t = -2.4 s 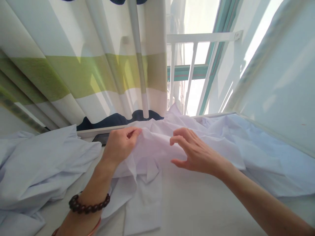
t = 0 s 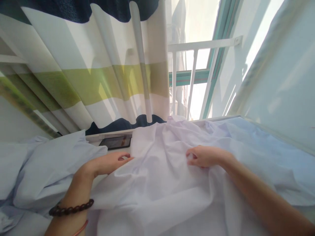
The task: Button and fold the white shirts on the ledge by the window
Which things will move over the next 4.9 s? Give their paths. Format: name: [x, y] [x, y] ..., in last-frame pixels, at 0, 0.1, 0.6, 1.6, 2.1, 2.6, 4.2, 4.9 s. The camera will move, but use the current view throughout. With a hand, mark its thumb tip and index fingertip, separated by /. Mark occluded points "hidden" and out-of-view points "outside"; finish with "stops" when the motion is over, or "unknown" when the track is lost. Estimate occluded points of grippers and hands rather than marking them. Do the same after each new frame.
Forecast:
white button-up shirt: [167, 180] [169, 179] [175, 175] [180, 173] [182, 177] [180, 178] [183, 180] [179, 176]
right hand: [190, 160]/[188, 158] [191, 156]/[191, 157] [189, 151]/[188, 154] [172, 146]/[174, 146] [202, 120]/[205, 122] [202, 146]/[202, 146] [206, 127]/[212, 118] [205, 129]/[203, 130]

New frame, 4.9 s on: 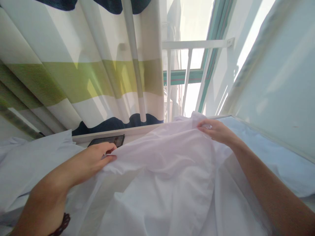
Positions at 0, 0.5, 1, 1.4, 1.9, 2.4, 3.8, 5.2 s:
white button-up shirt: [172, 177] [169, 184] [164, 181] [165, 176] [165, 167] [164, 163] [164, 167] [165, 171]
left hand: [118, 156]/[115, 160] [149, 163]/[149, 150] [110, 167]/[109, 164] [151, 140]/[145, 140] [143, 127]/[143, 131] [130, 120]/[131, 123] [140, 134]/[139, 128] [135, 134]/[136, 135]
right hand: [199, 128]/[197, 130] [173, 150]/[175, 139] [176, 145]/[172, 138] [182, 126]/[186, 119] [186, 118]/[185, 115] [190, 104]/[187, 101] [183, 110]/[184, 108] [191, 118]/[188, 119]

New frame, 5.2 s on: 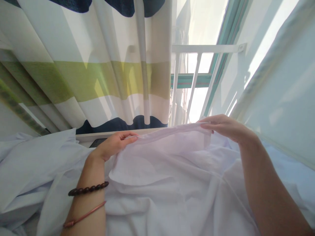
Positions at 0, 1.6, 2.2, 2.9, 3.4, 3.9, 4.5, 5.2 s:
white button-up shirt: [170, 180] [168, 176] [170, 180] [173, 181] [178, 189] [179, 190] [172, 191] [173, 192]
right hand: [200, 125]/[196, 126] [186, 114]/[185, 112] [176, 141]/[180, 133] [211, 159]/[214, 143] [212, 166]/[208, 163] [229, 158]/[223, 154] [208, 173]/[203, 169] [208, 174]/[199, 169]

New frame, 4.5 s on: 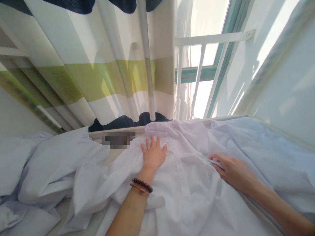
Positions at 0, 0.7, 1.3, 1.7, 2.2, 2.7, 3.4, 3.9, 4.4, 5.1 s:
left hand: [165, 146]/[158, 138] [168, 142]/[167, 134] [181, 138]/[183, 142] [185, 148]/[187, 135] [181, 149]/[189, 151] [189, 154]/[184, 148] [173, 145]/[169, 131] [162, 138]/[165, 137] [169, 139]/[164, 132] [176, 143]/[176, 142]
right hand: [214, 163]/[209, 160] [215, 163]/[205, 159] [200, 200]/[200, 203] [203, 222]/[195, 227] [204, 171]/[206, 168] [201, 234]/[188, 221] [219, 234]/[216, 222] [214, 179]/[213, 179] [225, 201]/[222, 201] [193, 143]/[192, 150]

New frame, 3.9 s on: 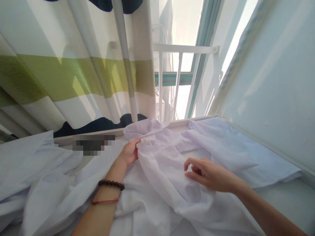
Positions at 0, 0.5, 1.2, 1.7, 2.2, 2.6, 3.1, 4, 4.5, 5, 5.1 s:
white button-up shirt: [160, 180] [160, 182] [159, 183] [158, 175] [157, 177] [157, 181] [160, 185] [158, 196] [155, 193] [160, 193] [159, 192]
left hand: [142, 140]/[145, 139] [149, 141]/[144, 135] [155, 144]/[156, 144] [140, 134]/[142, 138] [143, 149]/[145, 138] [145, 143]/[144, 137] [158, 156]/[160, 147] [155, 149]/[156, 142] [152, 150]/[155, 143] [159, 167]/[158, 154] [158, 170]/[158, 157]
right hand: [187, 174]/[187, 175] [194, 193]/[193, 194] [170, 143]/[170, 150] [173, 110]/[175, 111] [144, 137]/[147, 127] [159, 154]/[159, 143] [221, 229]/[215, 214] outside outside [155, 142]/[163, 149] [157, 140]/[162, 147]

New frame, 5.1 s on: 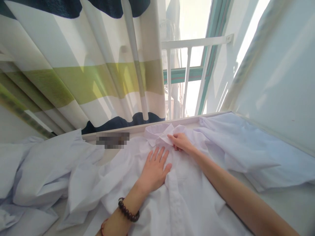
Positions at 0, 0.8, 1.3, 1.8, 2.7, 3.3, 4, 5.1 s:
white button-up shirt: [171, 182] [166, 171] [166, 173] [167, 170] [162, 162] [162, 166] [164, 171] [163, 169]
left hand: [170, 163]/[169, 151] [155, 136]/[155, 133] [158, 137]/[159, 137] [159, 139]/[160, 137] [159, 135]/[158, 136] [158, 137]/[160, 138] stops
right hand: [167, 135]/[173, 142] [172, 132]/[170, 131] [167, 144]/[163, 142] [173, 137]/[165, 139] [161, 141]/[161, 142] stops

